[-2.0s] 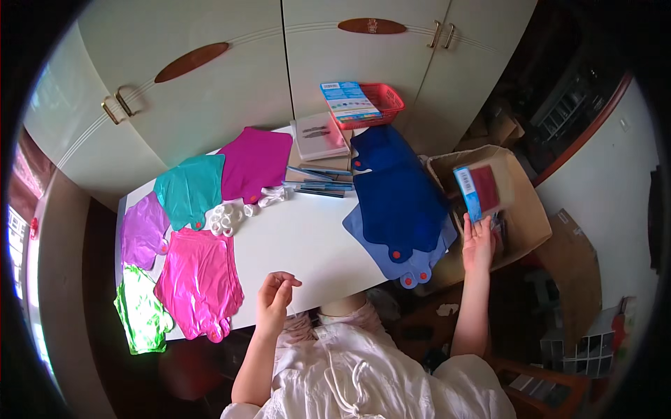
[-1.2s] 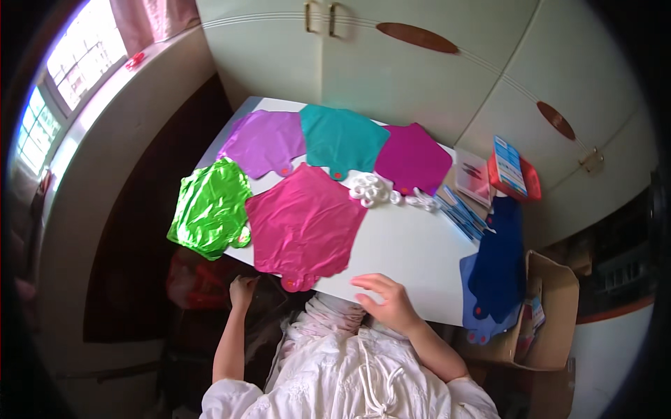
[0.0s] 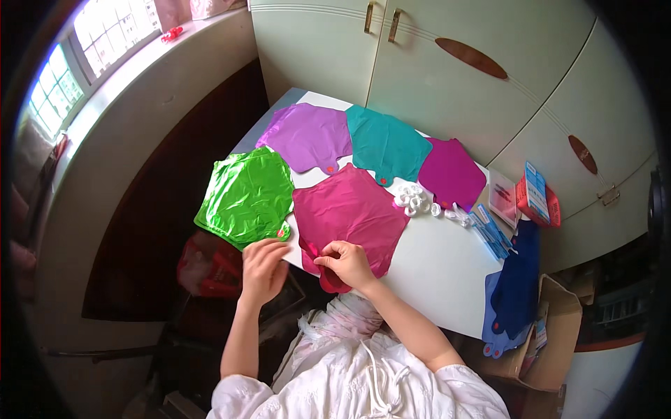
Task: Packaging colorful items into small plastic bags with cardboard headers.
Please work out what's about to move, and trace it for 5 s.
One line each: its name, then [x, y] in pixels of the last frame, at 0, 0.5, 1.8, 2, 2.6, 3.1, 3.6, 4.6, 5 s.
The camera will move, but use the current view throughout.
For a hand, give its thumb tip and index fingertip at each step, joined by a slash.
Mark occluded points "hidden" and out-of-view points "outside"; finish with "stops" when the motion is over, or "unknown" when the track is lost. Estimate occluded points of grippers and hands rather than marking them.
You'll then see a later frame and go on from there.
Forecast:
pink star foil balloon: [349, 223] [348, 246] [460, 274] [455, 277] [461, 274] stops
light blue star foil balloon: [496, 325] [496, 325] [496, 325] [496, 325] [496, 325] [496, 325] [496, 307] stops
dark blue star foil balloon: [516, 290] [516, 290] [516, 290] [516, 290] [516, 290] [527, 286] [522, 287] [529, 293] [529, 293]
left hand: [284, 259]/[287, 248] [312, 260]/[313, 246] [362, 257]/[371, 227] [408, 288]/[423, 261] [450, 303]/[464, 283] [466, 343]/[481, 330] [467, 338]/[472, 333] [479, 329]/[488, 319] [473, 334]/[482, 325]
right hand: [315, 258]/[323, 256] [358, 218]/[359, 221] [422, 317]/[434, 301] [474, 310]/[486, 298] [488, 332]/[495, 324] [517, 304]/[518, 301] [498, 305]/[509, 296] [485, 328]/[491, 328] [483, 328]/[488, 327]

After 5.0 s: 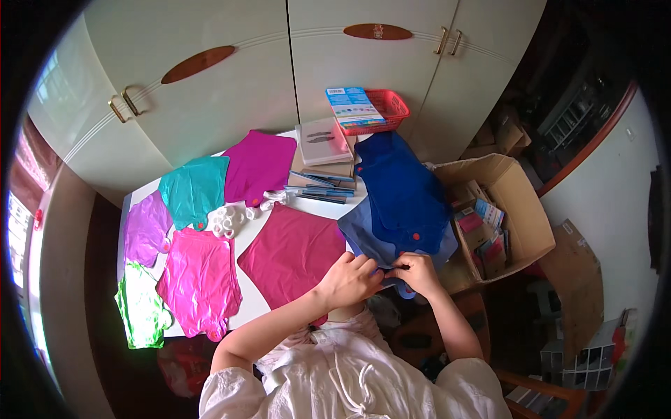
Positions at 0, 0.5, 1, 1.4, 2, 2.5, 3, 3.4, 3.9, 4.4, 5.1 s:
light blue star foil balloon: [383, 247] [383, 247] [379, 247] [390, 250] [406, 248] [420, 227] [437, 228] [526, 227] [453, 177] [424, 189] [423, 195]
dark blue star foil balloon: [409, 207] [409, 207] [409, 207] [409, 207] [409, 207] [414, 189] [412, 184] [417, 194] [396, 194] [382, 200] [379, 198]
left hand: [376, 288]/[378, 275] [376, 279]/[369, 271] [352, 248]/[339, 230] [372, 228]/[382, 212] [389, 241]/[398, 209] [384, 195]/[387, 186] [391, 206]/[392, 200] [389, 218]/[397, 205] [380, 223]/[394, 211] [375, 224]/[382, 218] [380, 228]/[390, 219]
right hand: [389, 272]/[395, 267] [393, 267]/[394, 260] [397, 275]/[395, 271] [399, 278]/[394, 273] [406, 272]/[408, 267] [432, 260]/[430, 257] [454, 249]/[452, 245] [547, 228]/[550, 222] [412, 219]/[412, 216] [407, 218]/[409, 218] [400, 223]/[407, 218]

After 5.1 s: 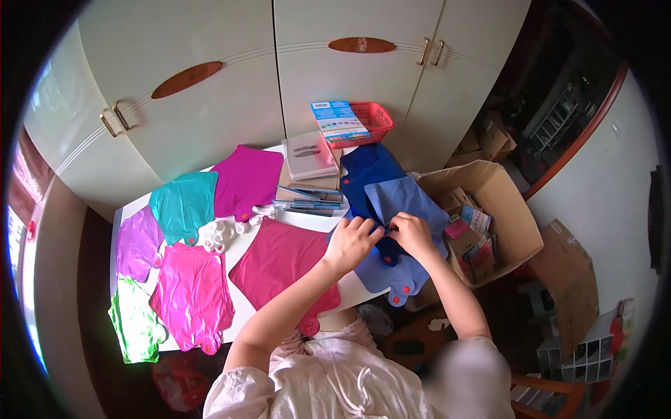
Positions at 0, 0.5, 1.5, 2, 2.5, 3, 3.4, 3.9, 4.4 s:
light blue star foil balloon: [406, 205] [403, 205] [397, 204] [394, 203] [396, 204] [394, 206] [391, 205] [409, 147] [427, 77]
dark blue star foil balloon: [365, 209] [363, 208] [361, 213] [361, 216] [359, 213] [359, 216] [357, 215] [434, 162] [445, 99]
left hand: [367, 239]/[376, 230] [376, 240]/[380, 229] [365, 243]/[369, 239] [364, 245]/[365, 243] [366, 244]/[367, 242] [365, 245]/[364, 243] [365, 244]/[366, 241] [362, 244]/[367, 237] [361, 249]/[365, 242]
right hand: [387, 233]/[393, 227] [387, 235]/[394, 229] [385, 236]/[385, 234] [389, 235]/[382, 233] [384, 239]/[380, 233] [378, 234]/[376, 225] [377, 236]/[373, 225] [469, 152]/[476, 150] [462, 104]/[456, 96]

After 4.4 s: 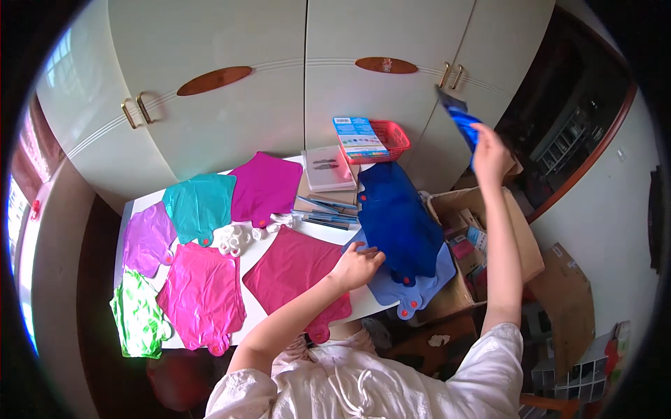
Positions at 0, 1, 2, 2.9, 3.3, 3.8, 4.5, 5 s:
light blue star foil balloon: [451, 104] [274, 181] [276, 161] hidden hidden [206, 197] stops
dark blue star foil balloon: [465, 126] [312, 183] [310, 172] [293, 43] [246, 44] [199, 136] [177, 217] [177, 213]
magenta star foil balloon: [264, 188] [264, 188] [269, 195] [308, 88] [268, 92] hidden hidden hidden
left hand: [374, 263]/[379, 257] [233, 235]/[230, 225] [247, 217]/[247, 215] [251, 217]/[251, 215] [249, 218]/[250, 212] [184, 240]/[184, 236] [180, 245]/[183, 235] [183, 238]/[179, 223]
right hand: [481, 132]/[476, 124] [247, 209]/[250, 209] [268, 172]/[270, 173] [335, 42]/[338, 46] [267, 59]/[272, 58] [195, 225]/[197, 225] [192, 233]/[196, 232] [193, 225]/[195, 225]

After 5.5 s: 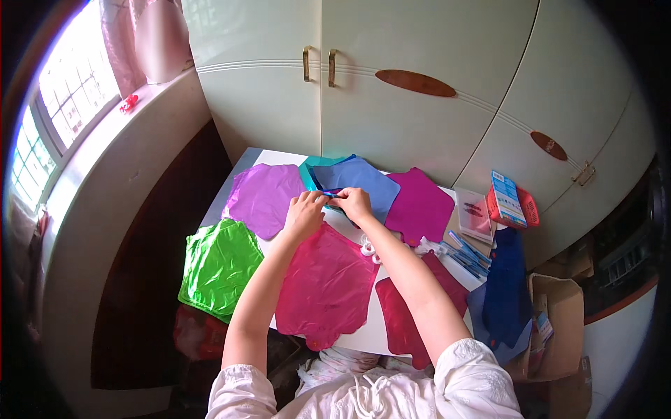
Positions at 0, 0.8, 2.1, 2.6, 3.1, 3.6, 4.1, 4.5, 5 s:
light blue star foil balloon: [358, 186] hidden hidden [313, 120] [274, 195] [272, 195] [274, 193] [291, 172] [259, 194]
dark blue star foil balloon: [325, 192] hidden hidden hidden [240, 214] [239, 215] [236, 208] hidden hidden
magenta star foil balloon: hidden [423, 90] [451, 106] [283, 109] [239, 181] [238, 180] [240, 179] [226, 186] [206, 197]
teal star foil balloon: [311, 172] [400, 138] [435, 149] [284, 146] hidden hidden hidden [252, 163] [290, 99]
lilac star foil balloon: [264, 197] [264, 197] [264, 197] [264, 197] [264, 197] [264, 197] [230, 211] [264, 194] [282, 130]
left hand: [321, 214]/[327, 200] [310, 206]/[311, 201] [324, 210]/[325, 207] [283, 228]/[280, 207] [249, 247]/[245, 232] [246, 249]/[249, 236] [247, 236]/[252, 224] [255, 241]/[253, 224] [279, 239]/[275, 220]
right hand: [330, 200]/[337, 197] [448, 103]/[452, 106] [453, 121]/[450, 117] [309, 161]/[304, 161] [269, 241]/[270, 233] [267, 238]/[269, 236] [262, 227]/[262, 225] [275, 179]/[277, 178] [293, 112]/[299, 100]

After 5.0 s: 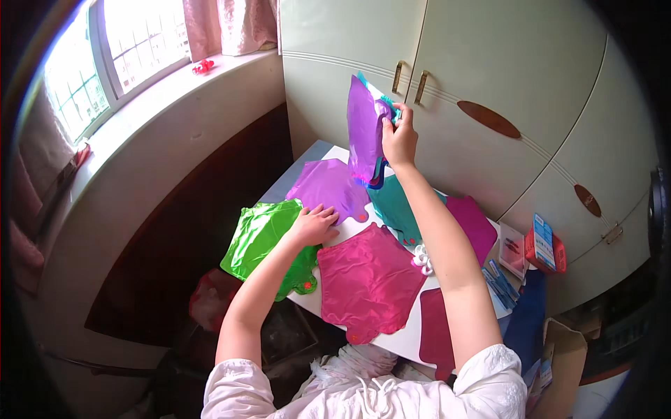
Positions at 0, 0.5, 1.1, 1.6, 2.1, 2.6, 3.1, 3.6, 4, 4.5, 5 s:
light blue star foil balloon: [333, 184] [293, 201] [283, 242] [281, 237] [320, 268] [369, 303] [420, 337] [457, 325] [446, 326] [440, 332] [434, 336]
dark blue star foil balloon: hidden hidden [267, 278] hidden hidden hidden [461, 345] [498, 339] [451, 375] [447, 382] [465, 365]
magenta star foil balloon: [280, 173] [257, 179] [245, 258] hidden hidden hidden [379, 362] [410, 349] [406, 342] [399, 343] hidden
teal star foil balloon: [386, 105] [249, 191] [238, 266] hidden hidden hidden [367, 321] [413, 294] [402, 336] [400, 325] [392, 314]
lilac star foil balloon: [365, 131] hidden hidden hidden [303, 124] [481, 105] hidden hidden hidden hidden hidden
green star foil balloon: [268, 247] [268, 247] [268, 247] [266, 278] [299, 175] [460, 172] hidden hidden hidden hidden hidden
left hand: [337, 232]/[336, 214] [263, 254]/[258, 239] [239, 272]/[235, 261] [266, 288]/[264, 279] [279, 286]/[269, 268] [296, 281]/[286, 261] [386, 343]/[389, 326] [426, 327]/[431, 308] [419, 323]/[422, 303] [416, 378]/[414, 373] [418, 380]/[420, 387]
right hand: [387, 118]/[394, 108] [288, 241]/[290, 241] [284, 285]/[287, 286] [279, 273]/[280, 266] [336, 152]/[333, 151] [493, 155]/[498, 144] [396, 389]/[401, 381] [474, 386]/[489, 367] [471, 329]/[487, 311] [463, 311]/[476, 294] [460, 296]/[463, 284]

